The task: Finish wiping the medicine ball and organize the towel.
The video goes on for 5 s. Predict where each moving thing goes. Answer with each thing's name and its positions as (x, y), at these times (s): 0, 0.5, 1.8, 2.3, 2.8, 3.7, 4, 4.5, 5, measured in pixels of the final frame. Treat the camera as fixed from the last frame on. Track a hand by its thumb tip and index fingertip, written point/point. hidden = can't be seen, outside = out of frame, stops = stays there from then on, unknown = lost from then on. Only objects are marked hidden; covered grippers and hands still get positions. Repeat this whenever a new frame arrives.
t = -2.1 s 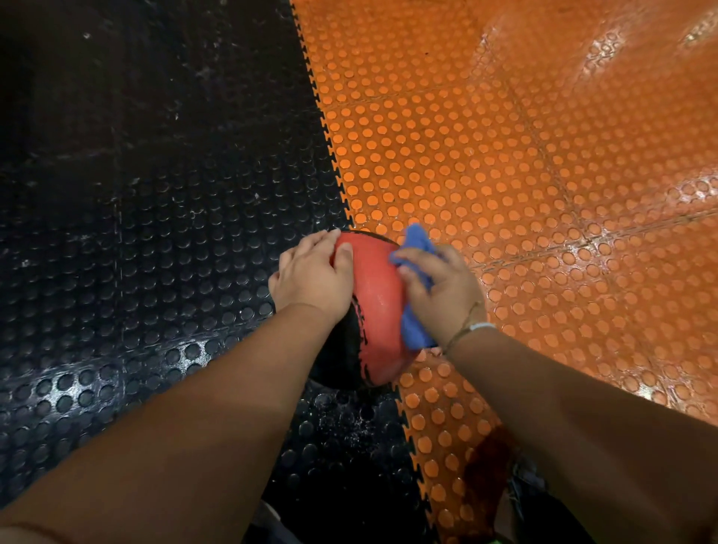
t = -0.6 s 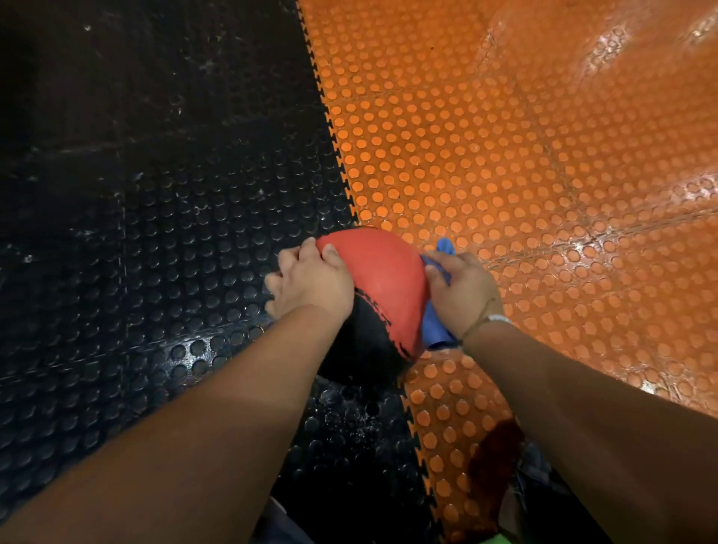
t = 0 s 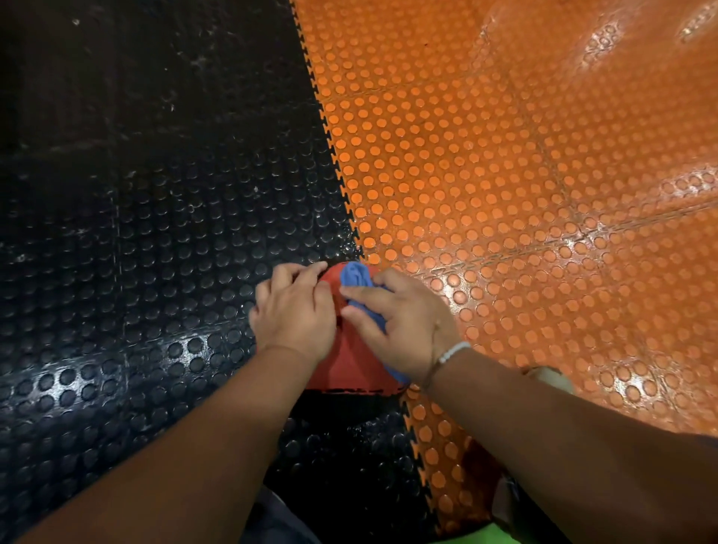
red and black medicine ball: (340, 334) (341, 351) (345, 358) (356, 357) (352, 358) (354, 366) (357, 368) (357, 371) (345, 365)
blue towel: (368, 311) (384, 317) (394, 339) (404, 336) (427, 337) (404, 316) (415, 322) (377, 328) (390, 309)
left hand: (318, 278)/(321, 260) (333, 312)/(333, 276) (325, 310)/(332, 275) (351, 302)/(349, 272) (342, 310)/(344, 276) (314, 312)/(321, 295) (324, 319)/(331, 300) (333, 318)/(333, 286) (303, 307)/(289, 287)
right hand: (347, 305)/(343, 286) (368, 310)/(355, 281) (360, 320)/(361, 310) (379, 298)/(372, 283) (400, 289)/(393, 287) (367, 285)/(363, 285) (379, 282)/(373, 281) (366, 328)/(357, 327) (376, 298)/(369, 298)

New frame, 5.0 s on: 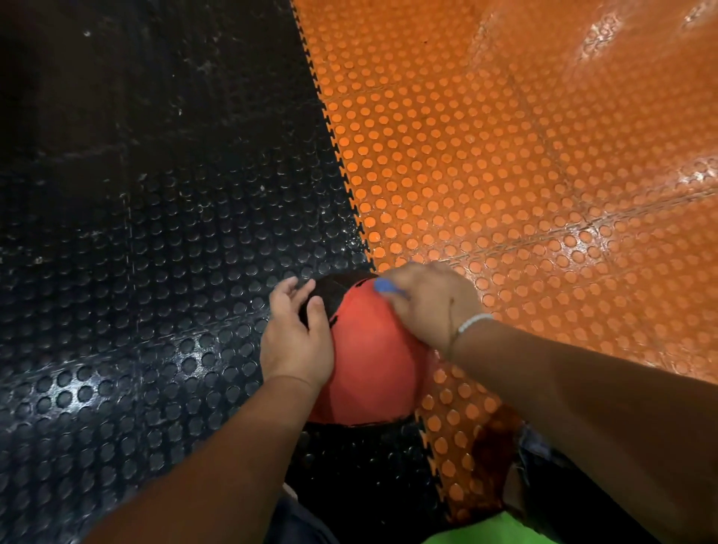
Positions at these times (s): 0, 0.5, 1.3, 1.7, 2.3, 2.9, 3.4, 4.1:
red and black medicine ball: (353, 351) (356, 340) (341, 346) (344, 354) (334, 377) (339, 383) (353, 402) (361, 422)
blue towel: (396, 296) (455, 309) (361, 294) (436, 327) (382, 322) (395, 359) (455, 391) (424, 389)
left hand: (311, 295)/(297, 276) (387, 302)/(388, 268) (337, 288)/(327, 262) (338, 311)/(326, 282) (332, 326)/(321, 291) (346, 336)/(335, 290) (393, 356)/(363, 304) (359, 377)/(333, 318)
right hand: (382, 285)/(375, 286) (430, 250)/(440, 269) (361, 286)/(348, 268) (429, 286)/(423, 280) (376, 311)/(357, 295) (385, 325)/(363, 310) (435, 347)/(421, 328) (403, 343)/(388, 329)

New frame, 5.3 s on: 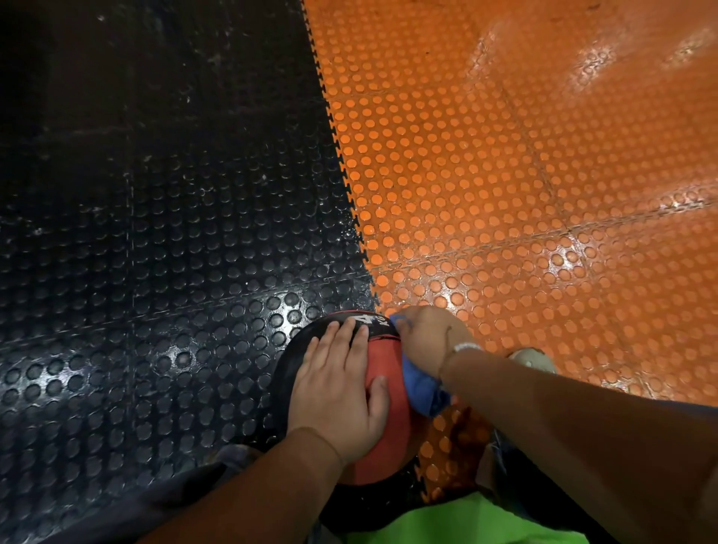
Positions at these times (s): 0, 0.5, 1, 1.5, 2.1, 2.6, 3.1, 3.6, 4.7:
red and black medicine ball: (352, 399) (342, 406) (346, 405) (345, 409) (348, 405) (346, 409) (343, 407) (341, 404) (342, 376)
blue towel: (418, 375) (392, 388) (412, 374) (401, 367) (407, 369) (401, 372) (396, 383) (379, 381) (417, 369)
left hand: (377, 381)/(359, 342) (322, 354)/(291, 321) (347, 354)/(313, 316) (350, 362)/(323, 321) (368, 368)/(343, 330) (361, 374)/(332, 329) (349, 362)/(334, 316) (303, 339)/(306, 317) (316, 295)/(330, 295)
right hand: (400, 321)/(393, 314) (369, 340)/(349, 326) (390, 321)/(381, 325) (370, 335)/(357, 324) (374, 317)/(368, 320) (365, 321)/(354, 321) (364, 353)/(348, 347) (367, 364)/(349, 362) (402, 327)/(395, 305)

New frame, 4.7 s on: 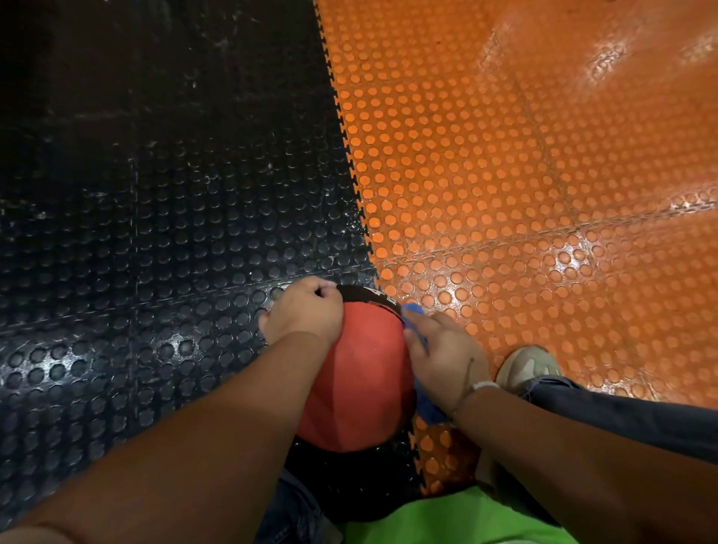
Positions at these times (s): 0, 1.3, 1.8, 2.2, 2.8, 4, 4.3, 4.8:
red and black medicine ball: (346, 369) (337, 378) (339, 382) (345, 380) (352, 376) (372, 356) (374, 344) (377, 337)
blue towel: (422, 363) (402, 360) (375, 365) (423, 323) (422, 319) (435, 313) (423, 316) (426, 298)
left hand: (321, 287)/(336, 288) (302, 305)/(324, 298) (324, 311)/(340, 310) (289, 312)/(288, 345) (287, 324)/(309, 397) (350, 306)/(319, 291) (361, 298)/(330, 278) (371, 286)/(343, 263)
right hand: (408, 321)/(401, 299) (380, 319)/(367, 305) (348, 311)/(335, 313) (386, 290)/(395, 295) (396, 284)/(384, 293) (404, 291)/(422, 243) (405, 276)/(392, 270) (405, 256)/(392, 259)

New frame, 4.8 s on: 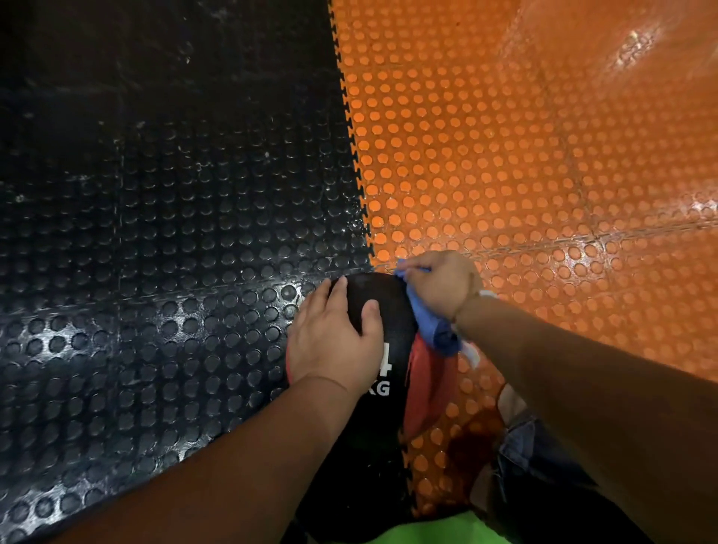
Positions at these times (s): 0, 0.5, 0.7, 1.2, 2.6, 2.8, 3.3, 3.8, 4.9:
red and black medicine ball: (372, 359) (373, 371) (369, 378) (374, 371) (382, 359) (378, 355) (374, 356) (374, 349) (370, 329)
blue towel: (430, 315) (444, 325) (403, 343) (419, 314) (431, 292) (438, 300) (433, 300) (440, 305) (440, 299)
left hand: (368, 304)/(339, 272) (375, 330)/(357, 284) (370, 334)/(352, 299) (383, 319)/(344, 268) (402, 304)/(374, 269) (389, 293)/(359, 265) (384, 281)/(399, 270) (393, 289)/(394, 257) (363, 247)/(372, 233)
right hand: (408, 267)/(395, 269) (422, 276)/(409, 285) (364, 293)/(346, 294) (386, 273)/(373, 270) (417, 255)/(405, 251) (430, 270)/(418, 262) (435, 275)/(431, 251) (429, 275)/(424, 264) (436, 267)/(422, 260)

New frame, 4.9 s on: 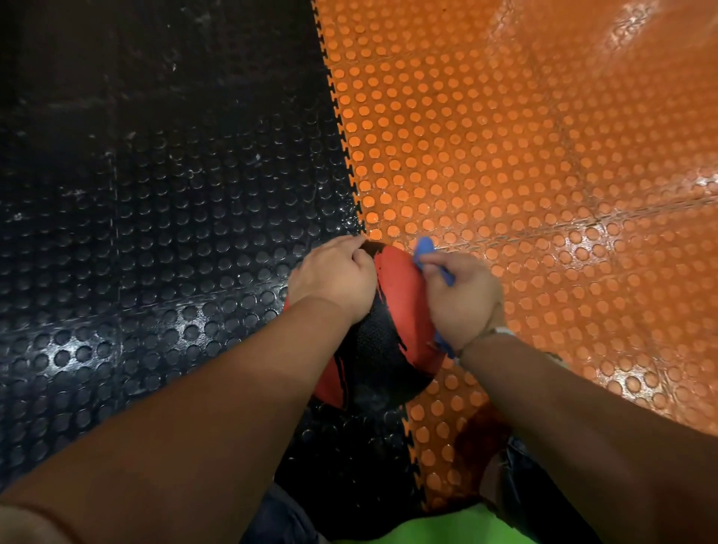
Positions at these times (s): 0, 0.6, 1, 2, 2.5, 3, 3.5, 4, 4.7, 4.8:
red and black medicine ball: (366, 326) (380, 315) (366, 313) (367, 307) (373, 310) (373, 299) (373, 291) (371, 289) (362, 299) (358, 307)
blue towel: (434, 293) (471, 338) (449, 296) (440, 282) (460, 330) (457, 293) (418, 268) (415, 274) (435, 254) (404, 282)
left hand: (354, 245)/(363, 230) (379, 229)/(379, 228) (360, 214)/(345, 225) (390, 231)/(377, 217) (410, 240)/(385, 218) (400, 217)/(372, 210) (373, 201)/(346, 205) (371, 199)/(346, 204) (322, 220)/(331, 208) (335, 233)/(336, 219)
right hand: (429, 261)/(415, 254) (463, 302)/(455, 304) (451, 265)/(442, 248) (441, 240)/(434, 228) (463, 286)/(452, 279) (455, 261)/(444, 248) (416, 236)/(403, 221) (410, 251)/(395, 236) (440, 205)/(437, 221) (410, 210)/(404, 234)

